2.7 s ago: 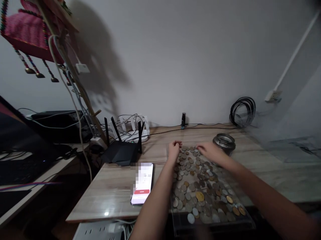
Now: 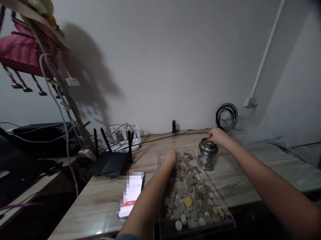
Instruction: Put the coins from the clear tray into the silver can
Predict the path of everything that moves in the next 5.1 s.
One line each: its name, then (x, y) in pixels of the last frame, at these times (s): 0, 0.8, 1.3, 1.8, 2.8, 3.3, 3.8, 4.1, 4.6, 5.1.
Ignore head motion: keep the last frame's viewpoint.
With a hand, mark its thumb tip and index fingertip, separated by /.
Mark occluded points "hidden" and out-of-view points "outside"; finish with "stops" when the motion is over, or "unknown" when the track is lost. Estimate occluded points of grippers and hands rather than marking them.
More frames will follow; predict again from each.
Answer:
small dark silver coin: hidden hidden hidden (207, 139) (220, 170) (220, 170) (221, 173) (224, 177) (224, 165) (207, 141)
right hand: (207, 142)/(209, 142) (204, 139)/(203, 140) (183, 170)/(182, 168) (207, 142)/(208, 142) (223, 142)/(221, 140) (221, 169)/(221, 167) (220, 172)/(222, 173) (224, 178)/(226, 177) (225, 164)/(226, 164) (208, 142)/(209, 142)

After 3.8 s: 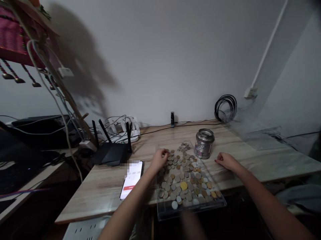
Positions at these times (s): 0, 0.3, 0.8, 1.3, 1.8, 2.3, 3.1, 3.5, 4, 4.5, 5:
large gold coin: (184, 185) (184, 185) (184, 185) (184, 185) (184, 185) (187, 187) (176, 195) (182, 196) (180, 175) (168, 178) (180, 182)
small dark silver coin: (216, 161) (219, 164) (219, 153) (204, 131) hidden hidden hidden hidden hidden hidden hidden
left hand: (167, 154)/(169, 154) (170, 150)/(172, 150) (170, 151)/(172, 151) (168, 150)/(170, 151) (169, 155)/(172, 154) (170, 173)/(172, 169) (164, 190)/(167, 190) (169, 177)/(171, 176) (171, 171)/(175, 171) (169, 173)/(170, 172) (179, 175)/(185, 173)
right hand: (216, 160)/(218, 161) (219, 165)/(220, 165) (220, 152)/(222, 153) (205, 132)/(206, 132) (186, 188)/(181, 183) (190, 187)/(185, 186) (179, 200)/(174, 195) (186, 199)/(183, 199) (182, 181)/(180, 177) (200, 199)/(194, 201) (190, 176)/(185, 173)

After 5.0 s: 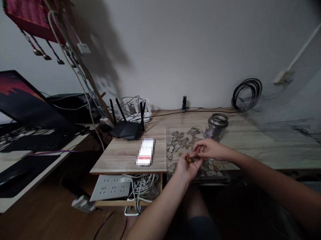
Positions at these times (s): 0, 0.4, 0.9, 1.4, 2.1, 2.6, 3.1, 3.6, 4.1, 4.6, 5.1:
left hand: (189, 153)/(194, 151) (183, 150)/(183, 154) (184, 152)/(185, 151) (186, 152)/(187, 151) (189, 152)/(192, 151) (188, 151)/(193, 154) (188, 151)/(191, 150) (188, 150)/(194, 149) stops
right hand: (199, 154)/(195, 152) (212, 170)/(208, 166) (218, 173)/(213, 176) (220, 172)/(217, 175) (194, 149)/(195, 154) (221, 117)/(221, 118) (193, 159)/(189, 157) (221, 114)/(222, 115) (208, 127)/(206, 127) (217, 122)/(215, 123) (216, 115)/(218, 117)

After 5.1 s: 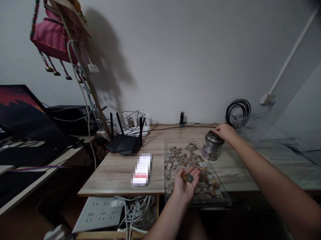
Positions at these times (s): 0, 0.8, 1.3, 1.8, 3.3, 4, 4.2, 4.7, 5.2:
right hand: (212, 132)/(214, 134) (192, 180)/(187, 176) (212, 137)/(212, 137) (204, 143)/(202, 143) (189, 174)/(188, 172) (215, 134)/(216, 134) (207, 138)/(206, 138) (201, 144)/(201, 145) (215, 133)/(216, 134)

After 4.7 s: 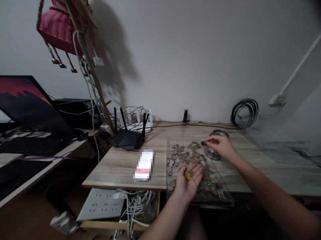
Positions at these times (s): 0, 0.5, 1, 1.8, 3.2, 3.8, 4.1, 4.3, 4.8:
left hand: (187, 165)/(195, 163) (187, 165)/(194, 163) (183, 163)/(191, 160) (181, 162)/(190, 160) (186, 160)/(185, 152) (188, 158)/(188, 153) (188, 155)/(190, 153) (190, 155)/(192, 153) (186, 145)/(189, 145)
right hand: (206, 143)/(205, 143) (220, 132)/(220, 133) (204, 149)/(200, 147) (213, 135)/(212, 135) (198, 157)/(195, 152) (195, 157)/(191, 154) (196, 157)/(193, 154) (198, 157)/(195, 155) (201, 157)/(198, 156)

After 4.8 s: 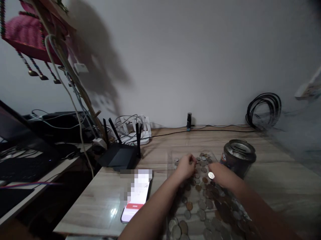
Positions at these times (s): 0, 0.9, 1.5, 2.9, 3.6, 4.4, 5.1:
handful of silver coins: hidden (180, 159) (183, 159) (172, 154) (181, 159) (184, 163) (183, 164)
left hand: (193, 163)/(197, 162) (182, 153)/(182, 155) (181, 153)/(185, 152) (172, 148)/(174, 147) (179, 154)/(182, 150) (186, 157)/(188, 157) (186, 159)/(187, 156)
right hand: (215, 178)/(210, 177) (204, 165)/(202, 163) (199, 175)/(198, 172) (181, 175)/(180, 172) (195, 197)/(191, 190) (221, 230)/(212, 219) outside/(216, 234)

